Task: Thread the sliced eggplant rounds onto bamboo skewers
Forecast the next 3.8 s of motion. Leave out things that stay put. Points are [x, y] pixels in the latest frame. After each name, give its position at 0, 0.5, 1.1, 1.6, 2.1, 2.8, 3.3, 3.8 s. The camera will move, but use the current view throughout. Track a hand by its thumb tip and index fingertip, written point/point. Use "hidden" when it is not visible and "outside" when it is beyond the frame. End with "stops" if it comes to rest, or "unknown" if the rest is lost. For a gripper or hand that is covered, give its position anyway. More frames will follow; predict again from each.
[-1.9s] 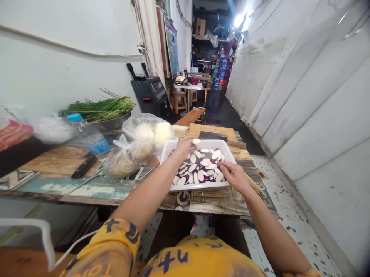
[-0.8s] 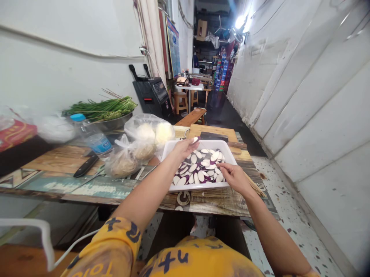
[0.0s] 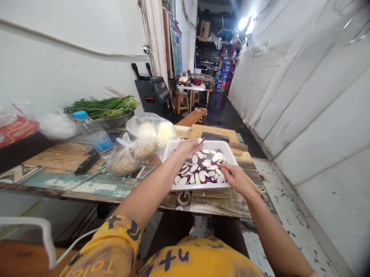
eggplant slice: [200, 141] [213, 153] [214, 151] [208, 156] stops
eggplant slice: hidden hidden [206, 147] [199, 138] stops
left hand: [200, 141]/[200, 139] [215, 152]/[215, 153] [209, 150]/[209, 150] [199, 140]/[199, 138] [199, 140]/[199, 139] [197, 139]/[198, 138] [199, 139]/[198, 138] [201, 140]/[200, 139]

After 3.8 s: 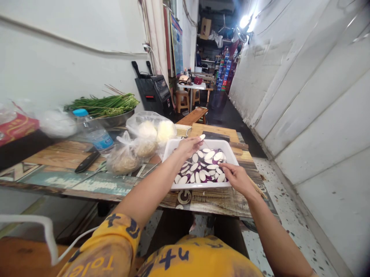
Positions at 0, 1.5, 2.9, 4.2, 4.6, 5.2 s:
bamboo skewer: [213, 154] [213, 153] [214, 153] [224, 150] [222, 151] [215, 153]
eggplant slice: [218, 156] [219, 156] [219, 156] [228, 152] [226, 153] [221, 155]
eggplant slice: [209, 155] [210, 154] [211, 153] [222, 148] [218, 150] [212, 153]
eggplant slice: [202, 137] [199, 136] [204, 139] [222, 142] [219, 143] [211, 146]
left hand: [201, 139]/[201, 138] [199, 139]/[198, 138] [203, 139]/[203, 140] [214, 171]/[211, 170] [209, 147]/[207, 147] [202, 141]/[202, 139]
right hand: [224, 168]/[219, 167] [225, 168]/[219, 166] [224, 167]/[219, 165] [231, 165]/[225, 162] [229, 166]/[224, 162] [226, 167]/[221, 165]

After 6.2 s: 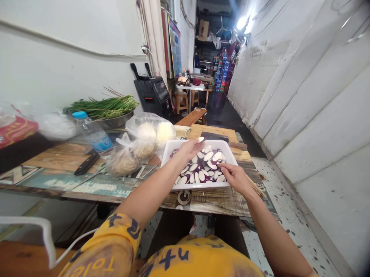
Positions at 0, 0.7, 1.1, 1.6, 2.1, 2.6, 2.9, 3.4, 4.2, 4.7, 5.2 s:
bamboo skewer: [212, 154] [213, 153] [214, 153] [212, 155] [212, 154] [211, 154] [211, 154] [212, 154] [215, 152] [214, 149] [211, 145]
eggplant slice: [217, 156] [218, 156] [218, 155] [217, 156] [217, 156] [217, 156] [216, 156] [218, 156] [219, 154] [219, 151] [215, 147]
eggplant slice: [208, 155] [209, 155] [210, 154] [208, 156] [208, 155] [208, 155] [207, 156] [209, 155] [212, 152] [211, 149] [208, 144]
eggplant slice: [207, 149] [209, 149] [210, 147] [207, 149] [208, 148] [207, 148] [206, 149] [208, 149] [211, 145] [211, 142] [209, 138]
left hand: [199, 140]/[200, 139] [201, 140]/[202, 139] [202, 138]/[203, 140] [203, 141]/[202, 140] [203, 140]/[202, 139] [196, 138]/[196, 137] [197, 139]/[197, 137] [202, 140]/[201, 139] [209, 139]/[210, 141] [203, 135]/[204, 142] [214, 148]/[215, 150]
right hand: [223, 168]/[217, 166] [224, 167]/[218, 166] [224, 167]/[218, 165] [224, 168]/[217, 166] [224, 167]/[217, 165] [223, 168]/[217, 166] [223, 169]/[217, 166] [223, 168]/[217, 166] [224, 166]/[219, 165] [223, 162]/[218, 162] [216, 158]/[211, 159]

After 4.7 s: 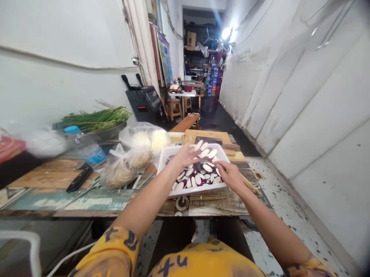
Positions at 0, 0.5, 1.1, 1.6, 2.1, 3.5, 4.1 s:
bamboo skewer: [208, 152] [204, 148] [204, 151] [202, 154] [201, 156] [217, 145] [216, 145]
eggplant slice: [212, 154] [208, 150] [208, 154] [206, 155] [205, 157] [221, 147] [220, 147]
eggplant slice: [204, 153] [201, 148] [201, 152] [198, 154] [197, 156] [213, 145] [212, 145]
eggplant slice: [204, 146] [202, 142] [201, 143] [199, 148] [197, 150] [215, 139] [214, 139]
eggplant slice: [199, 145] [197, 140] [196, 141] [193, 145] [192, 149] [210, 136] [209, 137]
left hand: [195, 140]/[198, 147] [207, 152]/[209, 153] [204, 147]/[204, 149] [199, 141]/[201, 146] [197, 145]/[198, 146] [206, 172]/[206, 171] [206, 157]/[204, 156]
right hand: [217, 165]/[212, 164] [210, 161]/[205, 163] [209, 162]/[204, 164] [208, 163]/[203, 164] [206, 165]/[202, 167] [221, 155]/[218, 157] [220, 156]/[217, 157]

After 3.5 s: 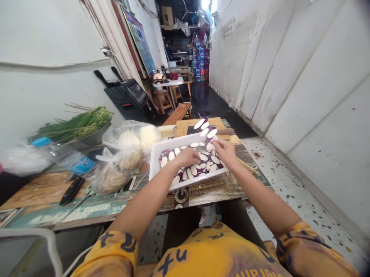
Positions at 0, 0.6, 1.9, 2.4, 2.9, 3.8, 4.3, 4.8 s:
bamboo skewer: [208, 132] [207, 132] [192, 147] [193, 145] [193, 145] [184, 150] [200, 128] [188, 141]
eggplant slice: [212, 133] [212, 134] [198, 146] [199, 145] [199, 145] [187, 146] [204, 129] [193, 142]
eggplant slice: [204, 132] [203, 132] [190, 148] [191, 147] [191, 147] [182, 152] [196, 129] [185, 142]
eggplant slice: [205, 125] [203, 126] [187, 143] [188, 141] [188, 141] [177, 147] [196, 124] [184, 136]
eggplant slice: [199, 124] [198, 124] [181, 143] [181, 140] [182, 141] [172, 151] [190, 123] [178, 135]
small eggplant slice: hidden [197, 146] [173, 134] [174, 130] [175, 130] [163, 127] hidden hidden
left hand: [201, 162]/[201, 161] [199, 146]/[197, 145] [176, 133]/[172, 128] [176, 132]/[175, 129] [174, 132]/[174, 132] [161, 129]/[161, 128] [198, 153]/[200, 150] [183, 134]/[183, 133]
right hand: [214, 142]/[211, 144] [213, 143]/[210, 145] [204, 154]/[201, 154] [204, 153]/[201, 153] [204, 153]/[201, 153] [195, 149]/[198, 153] [209, 136]/[206, 139] [197, 150]/[194, 152]

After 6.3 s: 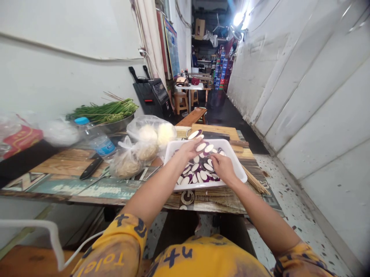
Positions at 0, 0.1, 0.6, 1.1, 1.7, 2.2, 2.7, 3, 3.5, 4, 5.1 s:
bamboo skewer: [203, 145] [204, 146] [204, 146] [203, 143] [204, 144] [200, 144] [193, 150] [193, 150] [193, 150] hidden hidden
eggplant slice: [209, 148] [209, 148] [209, 148] [208, 144] [208, 145] [204, 143] [197, 149] [197, 149] [197, 149] hidden hidden
eggplant slice: [201, 147] [201, 148] [200, 145] [200, 143] hidden hidden [191, 151] [191, 151] [191, 151] hidden hidden
eggplant slice: [200, 138] [198, 138] [198, 138] [199, 137] [200, 138] [193, 143] [187, 148] [187, 148] [187, 148] [187, 148] hidden
eggplant slice: [194, 135] [193, 136] [193, 136] [193, 135] [194, 136] [188, 143] [182, 150] [182, 150] [182, 150] [182, 150] hidden
eggplant slice: hidden hidden hidden hidden hidden hidden hidden hidden [222, 154] [218, 150] [209, 141]
bamboo skewer: hidden hidden hidden hidden hidden hidden hidden hidden [244, 162] [237, 134] [220, 158]
left hand: [203, 139]/[202, 139] [201, 137]/[202, 138] [205, 141]/[205, 141] [209, 145]/[209, 145] [204, 140]/[205, 141] [191, 129]/[186, 142] [216, 174]/[219, 172] [216, 176]/[221, 171] [223, 157]/[222, 159] [217, 152]/[219, 151] [206, 142]/[206, 142]
right hand: [212, 157]/[208, 158] [212, 157]/[208, 158] [212, 157]/[209, 157] [213, 156]/[209, 156] [213, 157]/[209, 157] [213, 149]/[212, 153] [241, 155]/[242, 157] [247, 171]/[250, 174] [248, 165]/[247, 168] [243, 150]/[240, 147] [229, 176]/[225, 169]

